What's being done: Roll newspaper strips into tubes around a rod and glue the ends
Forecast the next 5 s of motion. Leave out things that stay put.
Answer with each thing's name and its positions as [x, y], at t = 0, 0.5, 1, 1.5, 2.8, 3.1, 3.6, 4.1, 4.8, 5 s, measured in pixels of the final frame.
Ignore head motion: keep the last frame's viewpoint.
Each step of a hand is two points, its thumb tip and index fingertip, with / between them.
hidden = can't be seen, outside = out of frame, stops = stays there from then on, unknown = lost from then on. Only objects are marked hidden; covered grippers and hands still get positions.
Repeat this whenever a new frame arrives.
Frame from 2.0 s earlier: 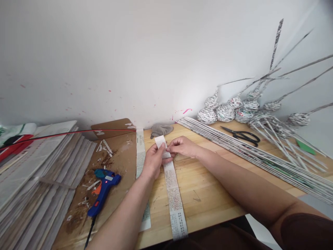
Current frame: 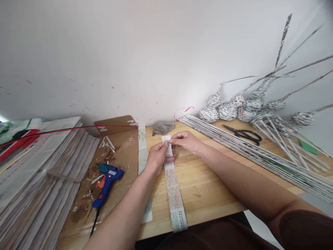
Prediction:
left hand: [170, 142]/[173, 143] [172, 143]/[174, 145] [166, 139]/[170, 142] [163, 138]/[168, 141] [172, 142]/[174, 146] [172, 142]/[174, 146] [176, 144]/[175, 147] [177, 146]/[176, 148] [172, 141]/[174, 146] [171, 141]/[173, 146]
right hand: [169, 142]/[169, 143] [170, 138]/[172, 142] [160, 129]/[160, 126] [159, 129]/[160, 127] [176, 136]/[174, 140] [174, 143]/[172, 145] [174, 141]/[173, 143] [173, 140]/[174, 145] [175, 138]/[172, 140] [175, 138]/[174, 143]

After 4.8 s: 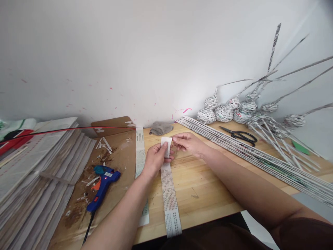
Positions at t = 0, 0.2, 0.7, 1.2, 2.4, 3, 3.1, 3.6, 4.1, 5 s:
left hand: [170, 142]/[172, 147] [169, 141]/[171, 146] [169, 142]/[172, 148] [170, 143]/[172, 148] [170, 143]/[172, 148] [170, 144]/[173, 148] [171, 144]/[173, 149] [174, 150]/[175, 149] [175, 152]/[175, 146] [175, 147]/[177, 152]
right hand: [172, 139]/[170, 141] [173, 139]/[172, 144] [172, 141]/[172, 148] [171, 140]/[170, 144] [171, 141]/[172, 146] [170, 140]/[171, 144] [170, 140]/[171, 144] [170, 140]/[173, 144] [169, 142]/[175, 144] [169, 144]/[170, 146]

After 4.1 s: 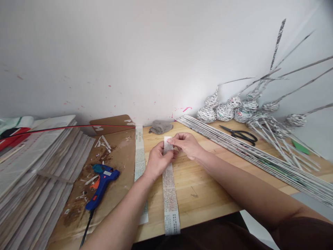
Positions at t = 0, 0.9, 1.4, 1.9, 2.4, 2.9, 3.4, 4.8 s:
left hand: [174, 151]/[175, 145] [175, 146]/[177, 151] [177, 149]/[177, 154] [178, 149]/[181, 153] [178, 148]/[181, 153] [181, 152]/[183, 154] stops

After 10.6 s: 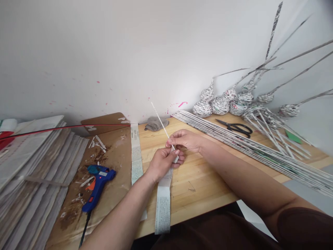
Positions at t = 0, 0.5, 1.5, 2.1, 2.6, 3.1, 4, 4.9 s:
left hand: [181, 150]/[184, 155] [179, 149]/[182, 153] [179, 148]/[182, 152] [174, 144]/[178, 148] [172, 142]/[176, 147] [178, 147]/[181, 153] [181, 150]/[184, 154] [183, 153]/[185, 155]
right hand: [166, 141]/[167, 145] [166, 142]/[169, 144] [165, 144]/[168, 145] [154, 126]/[154, 122] [146, 126]/[155, 123] [166, 136]/[162, 137] [167, 142]/[164, 145] [168, 146]/[168, 146]

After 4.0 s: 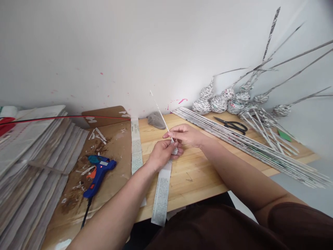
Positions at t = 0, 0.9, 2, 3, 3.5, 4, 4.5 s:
right hand: [168, 133]/[164, 137] [168, 137]/[168, 138] [170, 136]/[174, 137] [171, 136]/[173, 137] stops

